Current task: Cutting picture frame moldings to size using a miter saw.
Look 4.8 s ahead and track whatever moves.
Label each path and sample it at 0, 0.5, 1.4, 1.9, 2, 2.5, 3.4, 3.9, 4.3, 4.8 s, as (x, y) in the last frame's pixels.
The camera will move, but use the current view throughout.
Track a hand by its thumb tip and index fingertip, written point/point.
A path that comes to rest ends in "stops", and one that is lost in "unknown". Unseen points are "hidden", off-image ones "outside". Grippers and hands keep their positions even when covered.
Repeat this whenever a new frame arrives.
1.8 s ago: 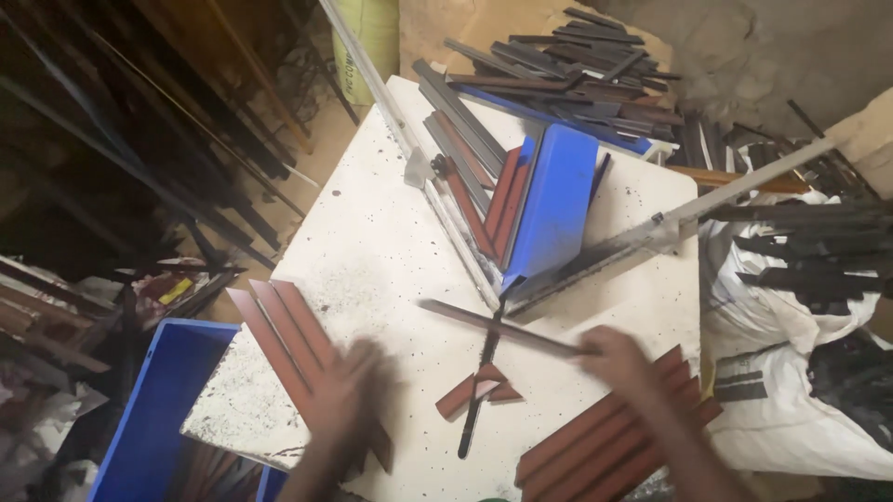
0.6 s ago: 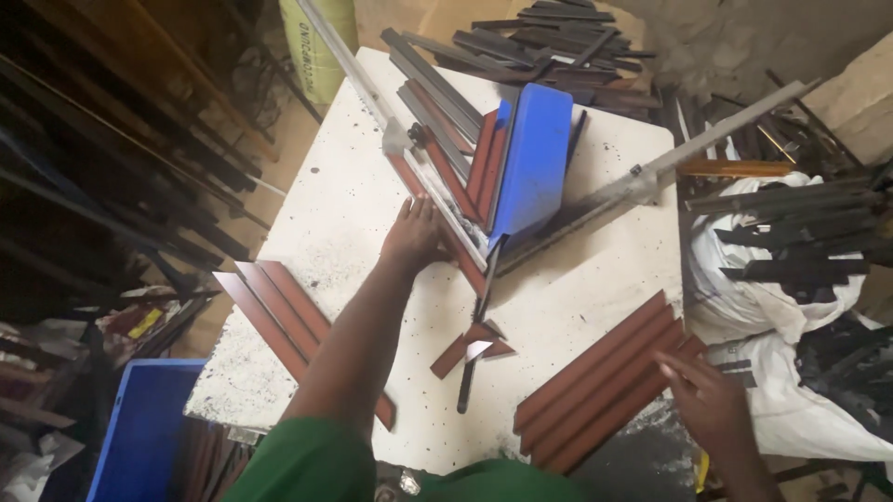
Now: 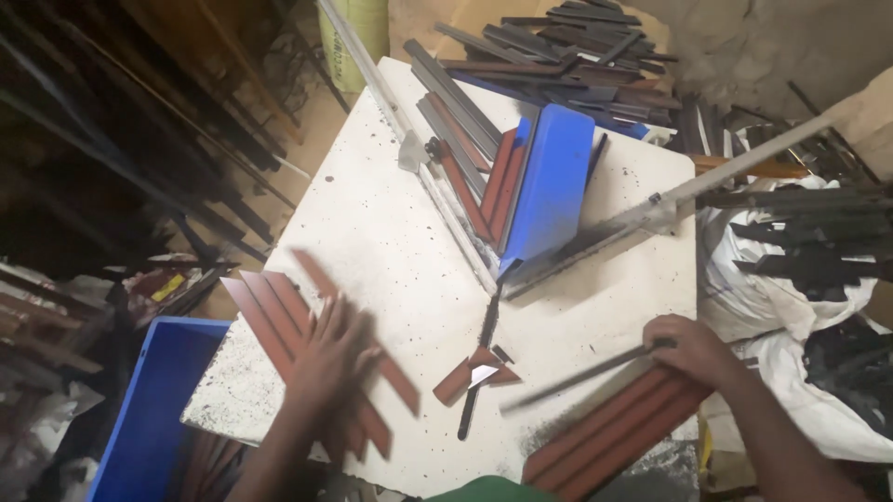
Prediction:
short red-brown molding piece: (354, 332) (314, 363) stops
short red-brown molding piece: (586, 375) (467, 289) (467, 205) (392, 293) (355, 334) (323, 345) stops
short red-brown molding piece: (604, 424) (604, 424) (604, 424) (594, 396) (583, 356) (462, 277) (450, 255) (356, 315) (333, 328) (333, 328)
short red-brown molding piece: (617, 438) (617, 438) (617, 438) (617, 438) (617, 438) (617, 438) (617, 438) (596, 391) (461, 323) (459, 258)
left hand: (386, 349)/(368, 305) (469, 301)/(452, 269) (481, 250)/(462, 186) (430, 326)/(411, 282) (401, 357)/(379, 312) (462, 290)/(450, 258) (464, 291)/(448, 228) (398, 335)/(382, 302) (461, 333)/(441, 297) (447, 256)/(439, 225)
right hand: (653, 360)/(649, 348) (565, 357)/(559, 341) (664, 344)/(662, 328) (665, 386)/(664, 371) (648, 372)/(651, 359) (591, 374)/(585, 357) (673, 422)/(660, 390) (665, 390)/(668, 380) (534, 348)/(530, 335) (689, 436)/(683, 418)

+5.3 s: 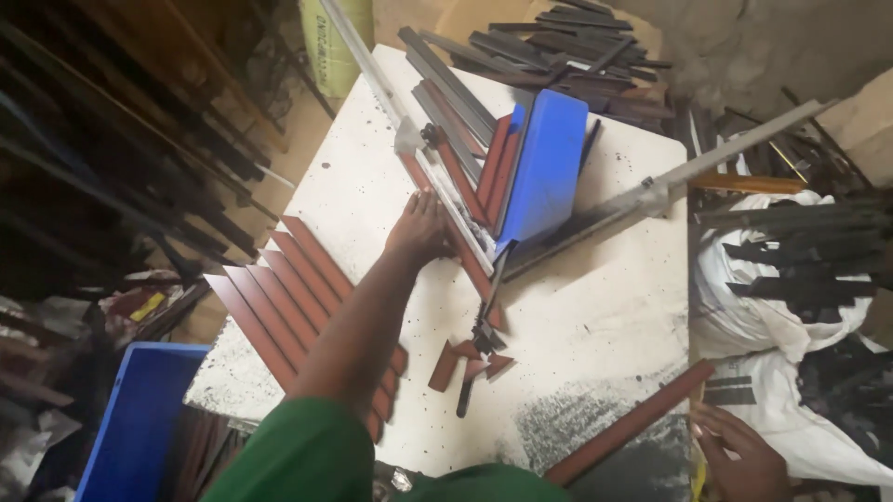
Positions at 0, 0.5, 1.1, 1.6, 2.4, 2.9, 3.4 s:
short red-brown molding piece: (268, 354) (268, 354) (268, 354) (268, 354) (268, 354) (268, 354) (143, 430)
short red-brown molding piece: (286, 343) (286, 343) (286, 343) (286, 343) (286, 343) (286, 343) (166, 416)
short red-brown molding piece: (307, 340) (307, 340) (307, 340) (307, 340) (307, 340) (307, 340) (184, 404)
short red-brown molding piece: (322, 329) (322, 329) (322, 329) (322, 329) (322, 329) (322, 329) (206, 388)
short red-brown molding piece: (332, 310) (332, 310) (332, 310) (332, 310) (332, 310) (332, 310) (224, 369)
short red-brown molding piece: (343, 293) (343, 293) (343, 293) (343, 293) (343, 293) (343, 293) (238, 353)
short red-brown molding piece: (451, 238) (413, 253) (341, 287) (341, 287) (341, 287) (341, 287) (250, 343)
short red-brown molding piece: (631, 423) (622, 415) (437, 271) (445, 239) (450, 244) (385, 246) (241, 361)
left hand: (453, 257)/(437, 198) (439, 269)/(415, 228) (447, 289)/(427, 255) (446, 252)/(441, 222) (460, 272)/(443, 209) (455, 263)/(421, 224) (305, 351)/(298, 304)
right hand: (696, 431)/(694, 412) (689, 395)/(678, 374) (550, 354)/(547, 338) (688, 404)/(686, 397) (700, 441)/(706, 424) (659, 375)/(654, 366) (626, 339)/(619, 332)

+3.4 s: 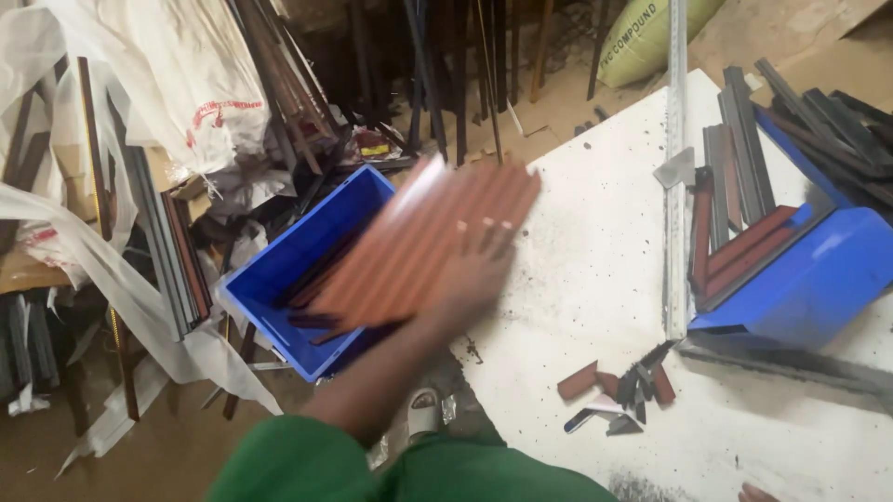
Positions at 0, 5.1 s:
right hand: (751, 500)/(748, 487) (172, 236)/(180, 248)

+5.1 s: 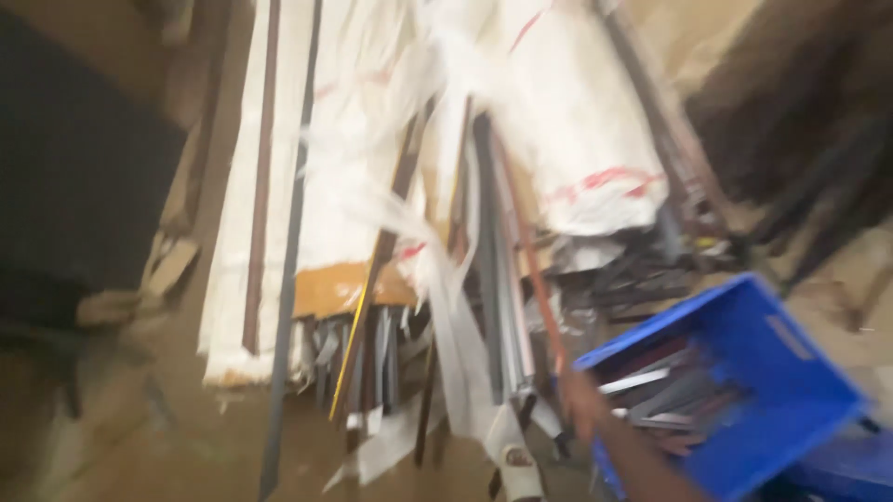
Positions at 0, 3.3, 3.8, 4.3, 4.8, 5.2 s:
long red-brown molding strip: (541, 293) outside outside outside outside outside
right hand: (572, 314)/(571, 327) outside outside outside outside outside

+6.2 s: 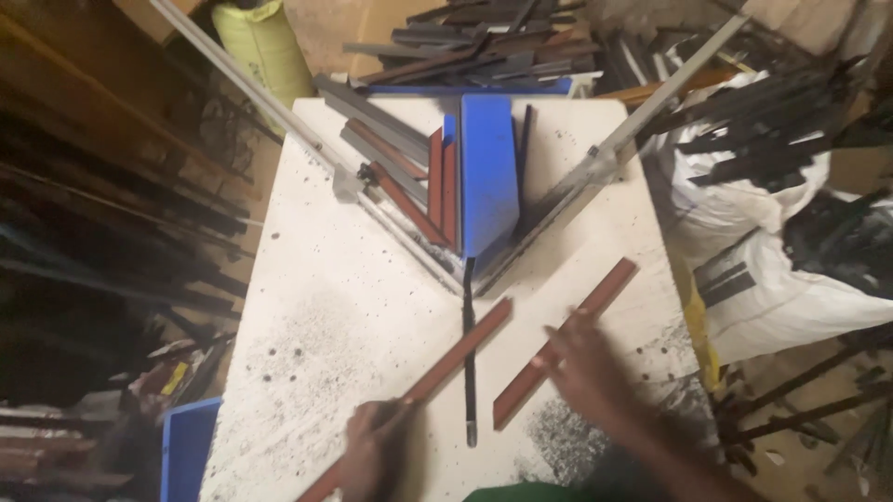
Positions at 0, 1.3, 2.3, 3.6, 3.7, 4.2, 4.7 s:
long red-brown molding strip: (410, 400) (419, 362) (443, 387) (408, 376) (409, 376) (420, 401) (449, 334)
short red-brown molding piece: (565, 343) (588, 369) stops
left hand: (402, 424)/(412, 398) (376, 417)/(384, 393) (478, 373)/(485, 356) (318, 459)/(362, 420) (329, 453)/(361, 421) (397, 392)/(431, 390) (357, 439)/(357, 418)
right hand: (536, 363)/(548, 326) (511, 282)/(543, 247) (494, 380)/(498, 338) (512, 283)/(548, 253) (511, 290)/(541, 254) (499, 383)/(509, 329) (530, 273)/(549, 235)

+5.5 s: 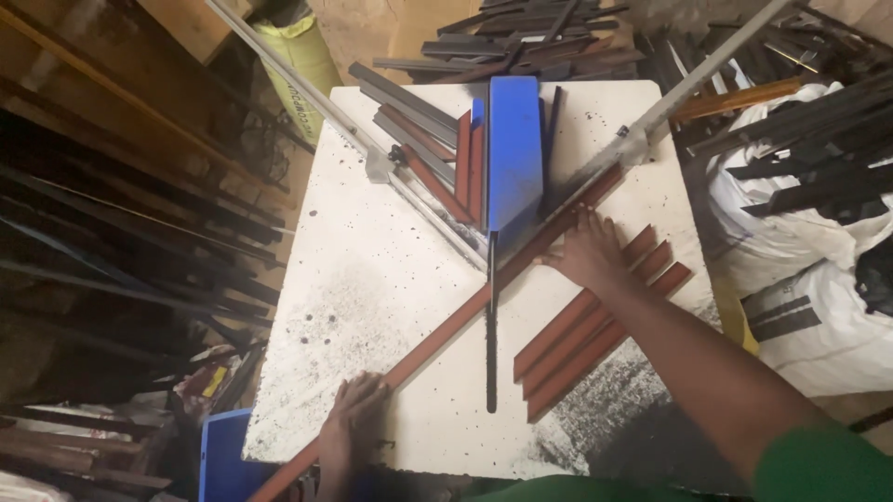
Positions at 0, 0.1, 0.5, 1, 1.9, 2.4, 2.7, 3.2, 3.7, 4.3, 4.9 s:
long red-brown molding strip: (437, 337) (436, 336) (394, 388) (466, 333) (429, 349) (383, 392) (434, 372) (470, 320) (445, 336) (440, 343) (452, 356)
short red-brown molding piece: hidden hidden (572, 292) (585, 310) stops
short red-brown molding piece: hidden hidden hidden hidden hidden (570, 269) (580, 296) stops
short red-brown molding piece: hidden hidden hidden hidden hidden hidden hidden hidden hidden (557, 235) (583, 302)
left hand: (375, 424)/(385, 382) (380, 422)/(386, 380) (386, 409)/(392, 392) (462, 368)/(462, 351) (381, 420)/(393, 371) (385, 427)/(399, 378) (445, 373)/(453, 361) (399, 406)/(405, 381) (390, 440)/(388, 390) (353, 411)/(389, 391) (475, 343)/(482, 329)
right hand: (536, 259)/(576, 221) (535, 258)/(575, 219) (562, 309)/(571, 283) (522, 305)/(539, 268) (528, 269)/(566, 218) (542, 300)/(559, 258) (530, 338)/(550, 298) (559, 262)/(567, 244) (530, 271)/(568, 234) (534, 274)/(566, 236) (511, 349)/(530, 305)

